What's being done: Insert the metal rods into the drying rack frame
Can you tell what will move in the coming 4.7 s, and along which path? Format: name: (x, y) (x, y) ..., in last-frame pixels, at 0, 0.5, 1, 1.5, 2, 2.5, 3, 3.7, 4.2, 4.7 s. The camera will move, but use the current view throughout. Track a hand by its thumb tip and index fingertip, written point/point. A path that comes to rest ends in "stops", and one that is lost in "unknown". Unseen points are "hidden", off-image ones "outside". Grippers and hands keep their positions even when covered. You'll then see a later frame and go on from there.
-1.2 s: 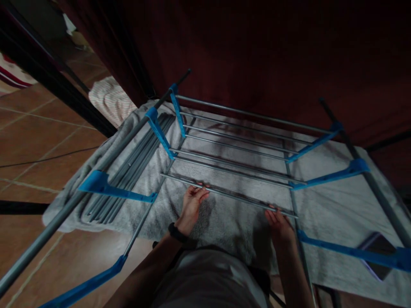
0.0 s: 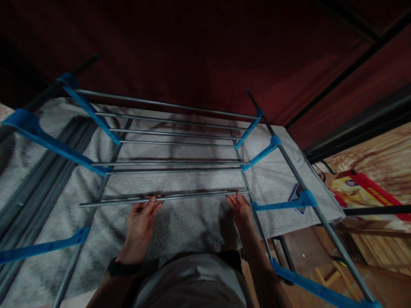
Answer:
thin gray metal rod: (179, 197) (177, 198) (178, 197) (178, 196) (179, 198) (180, 198) (191, 197) (191, 196) (191, 196) (186, 196)
left hand: (157, 198)/(148, 204) (155, 196)/(149, 205) (152, 196)/(149, 201) (154, 195)/(148, 205) (155, 194)/(150, 205) (151, 195)/(145, 207) (132, 195)/(130, 201) (118, 199)/(105, 201) (117, 200)/(104, 201) (115, 200)/(95, 197)
right hand: (237, 192)/(238, 197) (238, 192)/(240, 197) (239, 191)/(238, 193) (237, 192)/(238, 196) (239, 190)/(239, 196) (238, 191)/(239, 197) (245, 191)/(245, 195) (246, 192)/(245, 192) (246, 192)/(245, 193) (244, 187)/(243, 190)

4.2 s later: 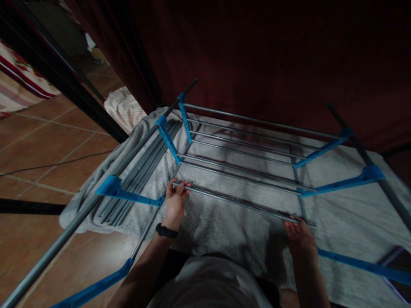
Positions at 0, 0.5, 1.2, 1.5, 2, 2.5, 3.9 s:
thin gray metal rod: (238, 201) (234, 199) (233, 192) (231, 192) (233, 195) (238, 197) (247, 200)
left hand: (185, 183)/(177, 180) (184, 182)/(173, 176) (197, 189)/(197, 184) (199, 191)/(200, 185) (205, 197)/(209, 191) (211, 200)/(214, 194) (196, 191)/(199, 189)
right hand: (300, 221)/(299, 221) (301, 214)/(297, 217) (306, 205)/(303, 209) (306, 203)/(304, 208) (303, 203)/(303, 205) (297, 202)/(297, 204) (291, 208)/(292, 208)

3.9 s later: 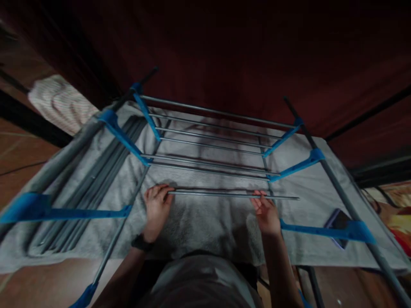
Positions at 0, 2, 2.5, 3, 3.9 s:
thin gray metal rod: (222, 194) (213, 193) (199, 190) (196, 191) (205, 192)
left hand: (169, 193)/(172, 191) (175, 190)/(172, 188) (170, 186)/(165, 186) (180, 189)/(173, 195) (176, 186)/(173, 193)
right hand: (261, 195)/(262, 195) (249, 202)/(248, 199) (261, 199)/(261, 200) (261, 197)/(260, 201) (267, 199)/(264, 202)

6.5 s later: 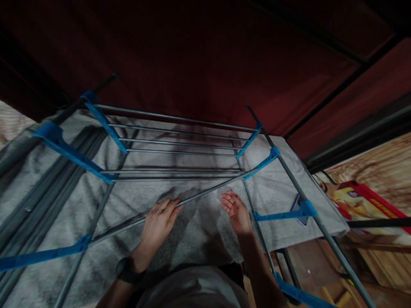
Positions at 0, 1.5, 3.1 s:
left hand: (179, 208)/(180, 202) (178, 209)/(179, 207) (166, 213)/(170, 209)
right hand: (232, 195)/(230, 194) (242, 185)/(245, 187) unknown

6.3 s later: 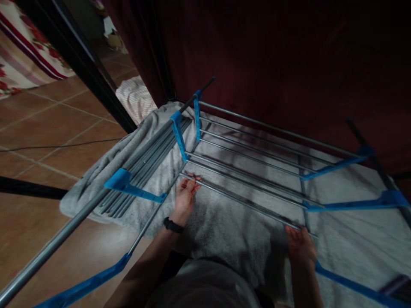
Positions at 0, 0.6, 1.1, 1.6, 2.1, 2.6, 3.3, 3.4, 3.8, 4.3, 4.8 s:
thin gray metal rod: (240, 200) (239, 199) (235, 197) (235, 195) (236, 192) (236, 189) (236, 194) (234, 195) (234, 198) stops
left hand: (196, 179)/(194, 178) (207, 183)/(198, 186) (208, 184)/(198, 185) (209, 184)/(197, 186) (204, 183)/(196, 186) (202, 183)/(195, 185) (217, 188)/(211, 189) (221, 190)/(216, 190) (224, 193)/(219, 192) (217, 189)/(214, 191) (200, 179)/(201, 181)
right hand: (300, 227)/(301, 232) (297, 225)/(301, 232) (294, 223)/(297, 225) (298, 222)/(298, 226) (313, 211)/(311, 212) (317, 206)/(314, 206) (299, 215)/(301, 217) (289, 217)/(291, 217) (281, 220)/(284, 222) (281, 221)/(286, 226) (283, 220)/(286, 227)

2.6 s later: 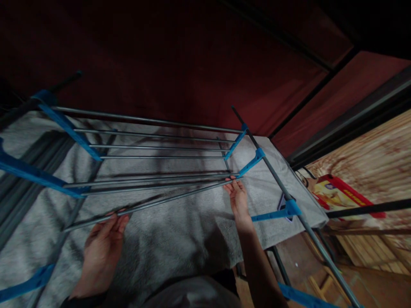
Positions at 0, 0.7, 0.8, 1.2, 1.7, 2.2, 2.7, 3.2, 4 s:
thin gray metal rod: (166, 200) (169, 204) (168, 207) (171, 209) (171, 209) (174, 208) (172, 209) (175, 208) (171, 208)
left hand: (120, 215)/(109, 224) (141, 211)/(135, 216) (147, 211)/(143, 214) (151, 212)/(148, 213) (140, 213)/(141, 216) (113, 213)/(116, 214) (113, 214)/(116, 221) (120, 215)/(119, 222) (122, 212)/(119, 221)
right hand: (233, 179)/(233, 179) (227, 192)/(229, 192) (222, 197)/(224, 196) (219, 203)/(222, 202) (219, 203)/(224, 205) (220, 201)/(225, 206) (220, 202)/(224, 203) (221, 201)/(224, 205) (218, 200)/(222, 203)

